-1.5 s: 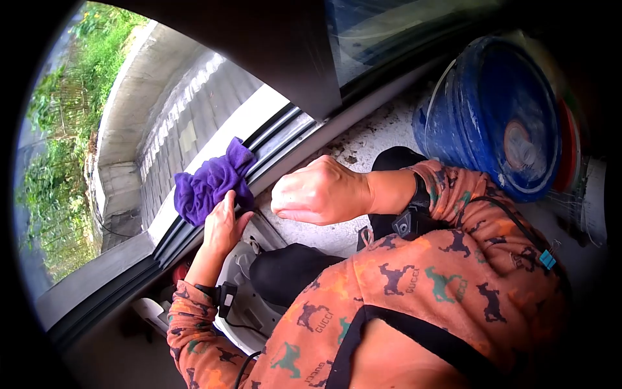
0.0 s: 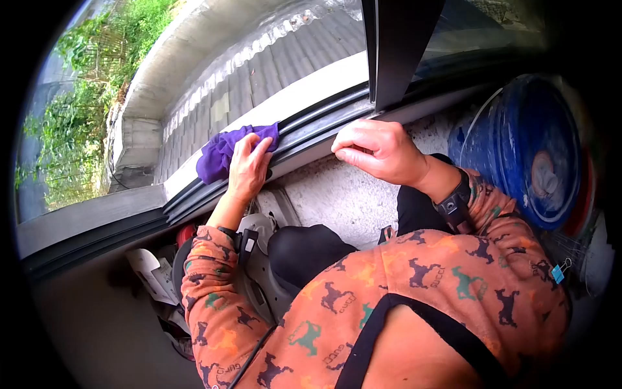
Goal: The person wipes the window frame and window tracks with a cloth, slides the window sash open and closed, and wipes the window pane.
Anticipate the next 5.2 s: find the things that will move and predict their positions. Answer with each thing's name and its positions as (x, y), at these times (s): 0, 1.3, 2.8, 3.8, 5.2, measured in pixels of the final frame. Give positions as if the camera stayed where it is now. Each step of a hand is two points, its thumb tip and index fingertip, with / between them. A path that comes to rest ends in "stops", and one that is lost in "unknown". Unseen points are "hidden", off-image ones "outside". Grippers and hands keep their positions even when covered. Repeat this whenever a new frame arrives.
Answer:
purple cloth: (225, 151) (238, 155) (199, 142) (169, 199) (165, 204)
left hand: (271, 156)/(268, 138) (238, 188)/(230, 168) (183, 173)/(185, 159) (237, 302)/(210, 284) (231, 301)/(208, 290)

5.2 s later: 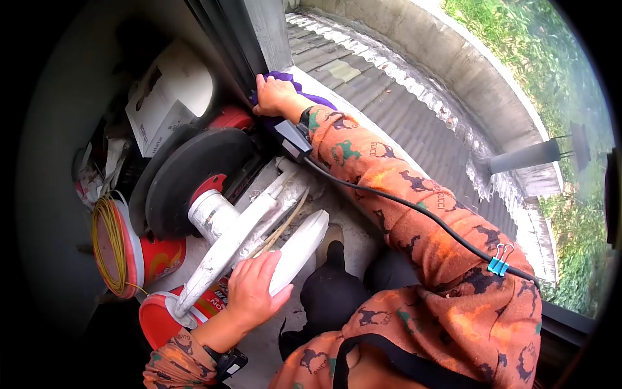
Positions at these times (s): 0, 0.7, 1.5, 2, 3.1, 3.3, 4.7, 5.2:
purple cloth: (288, 89) (458, 172) (319, 51) (361, 185) (371, 182) (371, 182) (353, 173) (359, 138)
right hand: (256, 110)/(265, 84) (440, 175)/(436, 166) (324, 37)/(312, 23) (381, 205)/(368, 190) (329, 120)/(324, 120) (330, 126)/(330, 123) (314, 130)/(315, 116) (345, 68)/(330, 71)

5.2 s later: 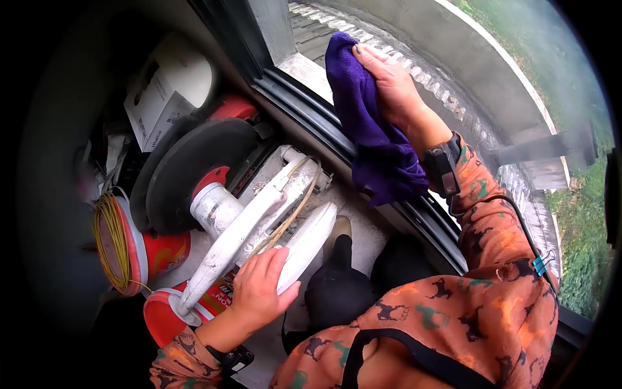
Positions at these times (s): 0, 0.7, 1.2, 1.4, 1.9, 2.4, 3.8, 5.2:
purple cloth: (369, 126) (330, 132) (314, 99) (309, 97) (346, 136) outside (263, 71) hidden
left hand: (294, 284)/(285, 250) (293, 285)/(283, 250) (294, 285)/(284, 249) (295, 286)/(285, 251) (297, 288)/(285, 253) (298, 286)/(285, 252) (300, 286)/(285, 253) (305, 296)/(286, 253)
right hand: (353, 51)/(338, 55) (287, 116)/(295, 101) (247, 100)/(256, 85) (252, 103)/(262, 90) (310, 119)/(315, 118) unknown

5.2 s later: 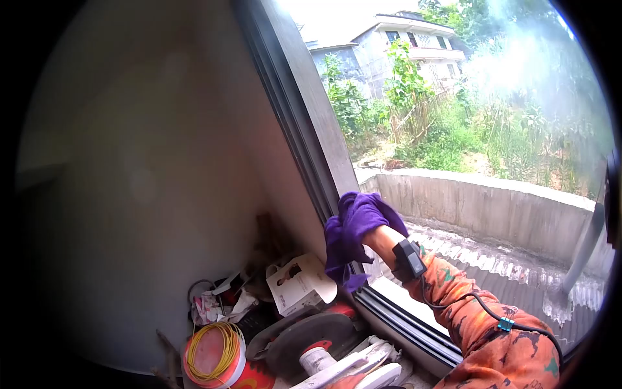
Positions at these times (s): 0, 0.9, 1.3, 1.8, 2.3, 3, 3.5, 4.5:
purple cloth: (355, 229) (359, 252) (324, 193) (336, 238) (291, 194) (293, 177) (341, 281) (360, 286)
right hand: (351, 231)/(355, 222) (344, 270)/(341, 249) (318, 160)/(320, 133) (335, 243)/(330, 223) (294, 152)/(295, 138) (294, 156)/(298, 139) (345, 267)/(342, 256) (365, 277)/(360, 268)

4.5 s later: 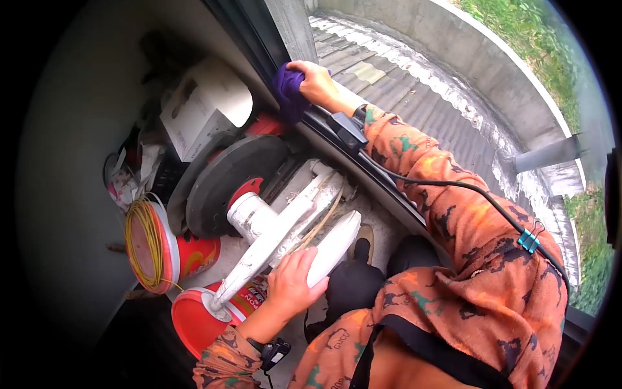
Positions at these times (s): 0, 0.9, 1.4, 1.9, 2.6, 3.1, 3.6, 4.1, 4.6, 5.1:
purple cloth: (290, 92) (446, 228) (370, 139) (320, 111) (449, 212) (367, 66) (442, 188) (398, 107) (394, 171) (482, 191)
right hand: (296, 77)/(287, 62) (445, 231)/(442, 216) (330, 123)/(328, 117) (300, 100)/(301, 87) (461, 217)/(447, 203) (378, 59)/(385, 49) (461, 203)/(453, 200) (402, 100)/(398, 75) (410, 211)/(396, 190) (458, 220)/(464, 198)

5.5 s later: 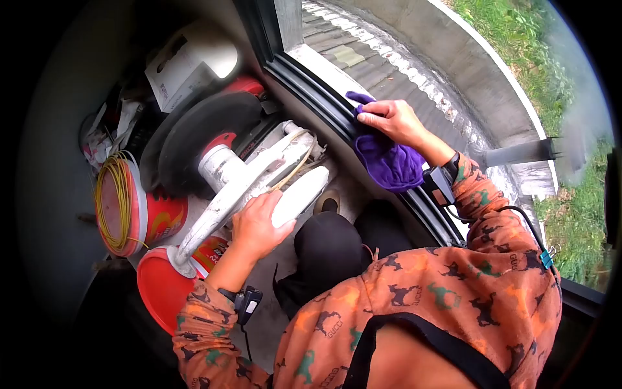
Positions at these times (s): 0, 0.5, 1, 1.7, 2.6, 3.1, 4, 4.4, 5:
purple cloth: (387, 158) (300, 94) (350, 127) (293, 75) (293, 72) (295, 74) (422, 179) (348, 132) (405, 161)
right hand: (362, 118)/(363, 113) (267, 69)/(268, 50) (328, 128)/(336, 109) (262, 77)/(273, 59) (270, 78)/(273, 63) (270, 82)/(273, 70) (454, 232)/(453, 220) (316, 88)/(314, 79) (373, 182)/(374, 166)

